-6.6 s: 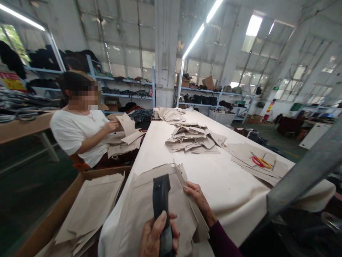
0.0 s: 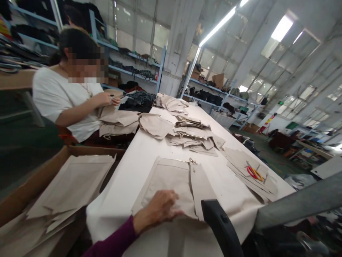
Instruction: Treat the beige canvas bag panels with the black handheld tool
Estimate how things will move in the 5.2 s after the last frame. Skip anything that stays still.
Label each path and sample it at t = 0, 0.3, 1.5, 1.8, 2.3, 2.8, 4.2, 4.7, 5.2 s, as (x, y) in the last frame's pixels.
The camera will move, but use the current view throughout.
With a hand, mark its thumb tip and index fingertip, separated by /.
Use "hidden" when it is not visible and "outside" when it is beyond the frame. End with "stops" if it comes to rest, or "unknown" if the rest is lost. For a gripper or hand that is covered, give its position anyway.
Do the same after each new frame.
black handheld vacuum nozzle with hose: hidden hidden (161, 168) (164, 162) (232, 202) (226, 192) (236, 201) (224, 206) (209, 213)
beige canvas bag panel: (174, 187) (172, 191) (165, 189) (164, 189) (177, 193) (178, 191) (180, 189) (181, 183) (183, 174)
left hand: (175, 204)/(173, 201) (149, 180)/(148, 174) (145, 186)/(148, 177) (148, 185)/(150, 177) (156, 184)/(155, 178) (193, 177)/(189, 175) (192, 164)/(196, 167) unknown

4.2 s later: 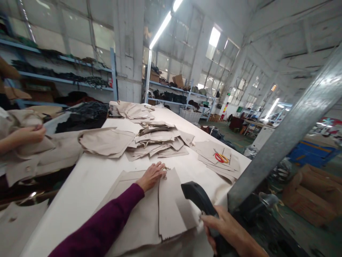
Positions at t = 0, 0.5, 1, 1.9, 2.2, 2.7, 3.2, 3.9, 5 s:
black handheld vacuum nozzle with hose: (202, 201) (188, 217) (166, 243) (103, 249) (112, 232) (175, 219) (187, 236) (137, 234) (120, 207)
beige canvas bag panel: (149, 211) (144, 205) (138, 197) (137, 208) (146, 215) (111, 167) (107, 197) (104, 195) (103, 189)

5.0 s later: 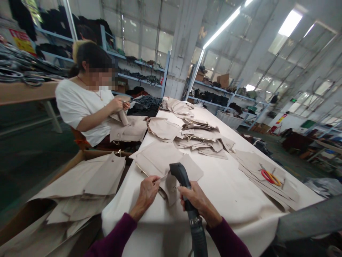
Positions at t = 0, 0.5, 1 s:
black handheld vacuum nozzle with hose: (183, 180) (183, 180) (196, 193)
left hand: (160, 180)/(162, 182) (160, 181)/(163, 183) (166, 196)/(171, 195)
right hand: (179, 188)/(181, 194) (179, 189)/(181, 194) (195, 211)/(200, 219)

